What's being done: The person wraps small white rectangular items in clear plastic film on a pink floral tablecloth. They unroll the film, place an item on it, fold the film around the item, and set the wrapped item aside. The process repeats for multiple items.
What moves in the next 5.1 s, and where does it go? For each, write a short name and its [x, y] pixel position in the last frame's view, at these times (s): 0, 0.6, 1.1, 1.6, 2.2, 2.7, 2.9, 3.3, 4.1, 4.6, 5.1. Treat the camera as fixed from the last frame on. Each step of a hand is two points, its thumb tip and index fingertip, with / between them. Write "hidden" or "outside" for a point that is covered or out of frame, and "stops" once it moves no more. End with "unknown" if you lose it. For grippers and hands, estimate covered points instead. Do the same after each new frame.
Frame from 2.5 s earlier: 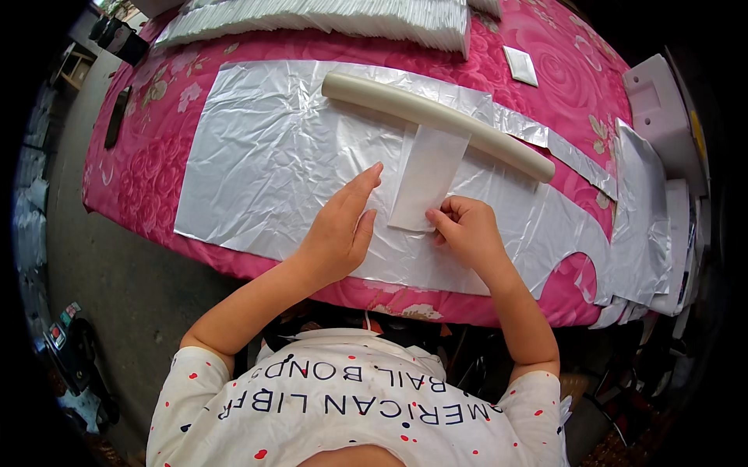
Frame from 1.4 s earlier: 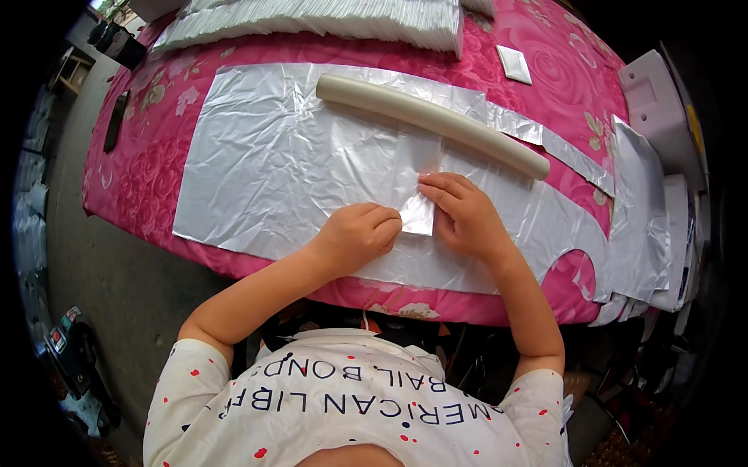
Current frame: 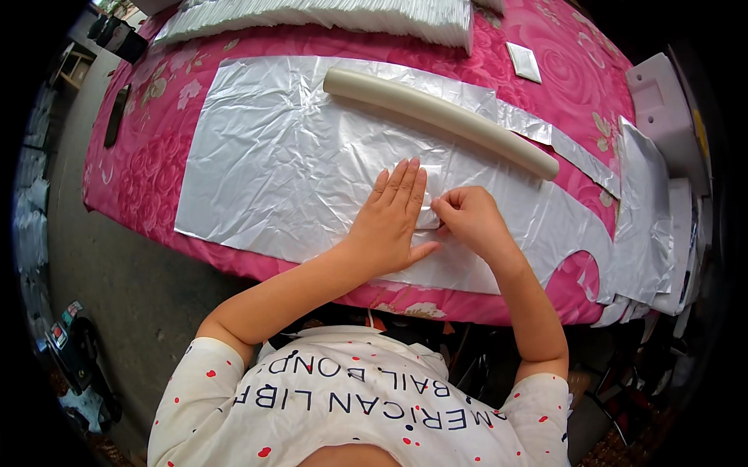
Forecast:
cream plastic pipe: [445, 114] [445, 114] [445, 114] [445, 114] [445, 114] [444, 196] [464, 208] [480, 223] [474, 219] [463, 222] [466, 220]
folded white plastic apron: [425, 197] [412, 197] [452, 137] [483, 88] [529, 63] stops
thin white plastic apron: [351, 161] [351, 161] [351, 161] [351, 161] [351, 161] [351, 161] [351, 161] [482, 201] [359, 175] [374, 172] [373, 167]
left hand: [433, 244]/[420, 172] [399, 267]/[393, 199] [310, 305]/[317, 308] [330, 287]/[337, 260] [333, 281]/[339, 254] [435, 261]/[444, 198] [450, 267]/[461, 206] [466, 279]/[480, 225] [266, 178]/[271, 167] [421, 228]/[444, 191] [435, 241]/[443, 195]
right hand: [434, 202]/[438, 217] [414, 212]/[428, 176] [291, 314]/[282, 266] [499, 93]/[496, 93] [507, 102]/[513, 84] [463, 278]/[473, 236] [523, 250]/[537, 222] [597, 253]/[602, 249] [446, 318]/[469, 312] [428, 327]/[442, 328] [473, 169]/[462, 211]

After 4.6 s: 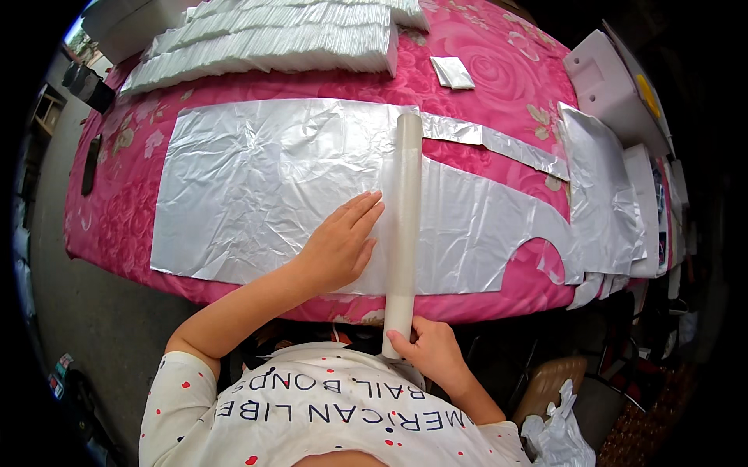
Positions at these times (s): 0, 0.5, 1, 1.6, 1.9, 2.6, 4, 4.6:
cream plastic pipe: [404, 231] [403, 228] [406, 227] [406, 227] [406, 227] [354, 223] [193, 209] [310, 258]
thin white plastic apron: [321, 198] [326, 192] [342, 189] [319, 183] [307, 172] [353, 195] [222, 167] [326, 231]
left hand: [365, 242]/[380, 205] [383, 253]/[386, 210] unknown
right hand: [389, 334]/[406, 335] [406, 181]/[406, 223] [526, 123]/[517, 112] [223, 183]/[231, 158] [260, 254]/[245, 208] [330, 274]/[319, 214] [175, 179]/[189, 165] [388, 135]/[383, 132]

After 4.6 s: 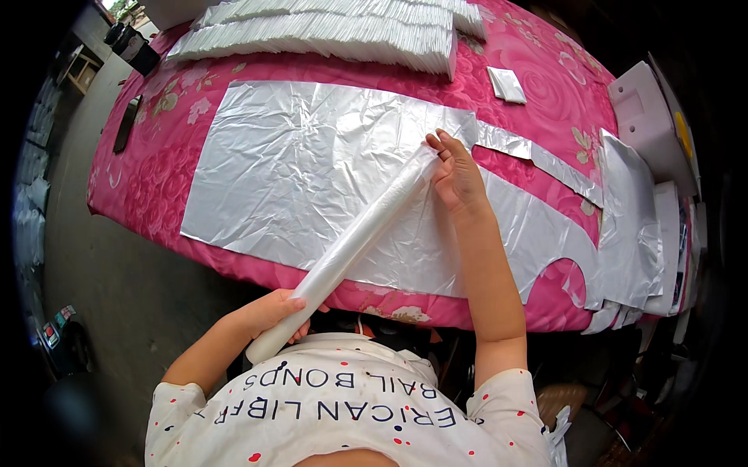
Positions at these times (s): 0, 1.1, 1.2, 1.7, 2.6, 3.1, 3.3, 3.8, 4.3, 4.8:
cream plastic pipe: [348, 246] [306, 312] [310, 314] [375, 228] [404, 206] [405, 238] [396, 200] [414, 146] stops
thin white plastic apron: [368, 222] [465, 200] [464, 200] [393, 210] [389, 218] [394, 217] [391, 227] [387, 240] [378, 283] [399, 198]
left hand: [305, 292]/[323, 310] [253, 351]/[266, 337] [254, 350]/[267, 337] [353, 262]/[368, 228] [383, 336]/[393, 284] [365, 324]/[396, 291] [369, 321]/[400, 297] [358, 318]/[382, 300] [360, 293]/[382, 253] [374, 253]/[371, 201]
right hand: [438, 136]/[433, 132] [526, 151]/[524, 155] [523, 151]/[521, 155] [439, 139]/[438, 142] [429, 229]/[422, 199] [440, 254]/[427, 226] [422, 215]/[405, 190] [424, 226]/[398, 204] [403, 272]/[392, 253] [408, 225]/[409, 236]

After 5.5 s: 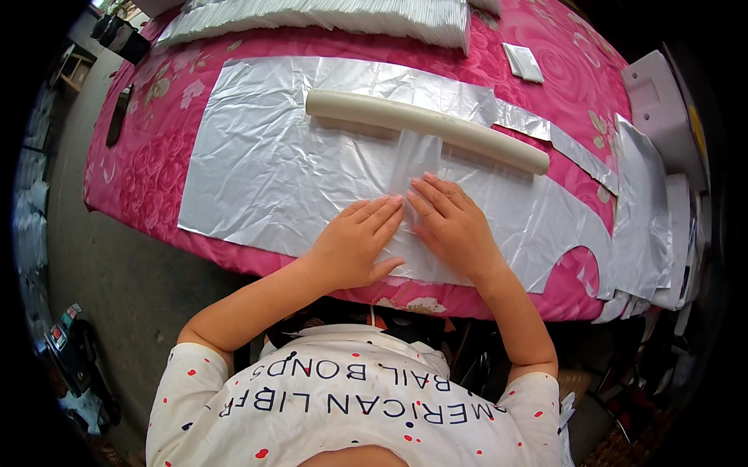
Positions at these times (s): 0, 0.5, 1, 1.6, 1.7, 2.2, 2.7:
thin white plastic apron: [413, 187] [410, 196] [398, 243] [397, 202] [397, 200] [397, 197] [407, 197]
left hand: [395, 258]/[400, 213] [381, 239]/[390, 227] [374, 275]/[389, 246] [377, 220]/[369, 181] [377, 214]/[363, 173] [376, 217]/[377, 168] [424, 249]/[399, 173]
right hand: [419, 226]/[418, 191] [438, 212]/[422, 187] [417, 257]/[405, 242] [418, 209]/[422, 216] [417, 206]/[423, 214] [415, 200]/[428, 220] [415, 198]/[425, 217]

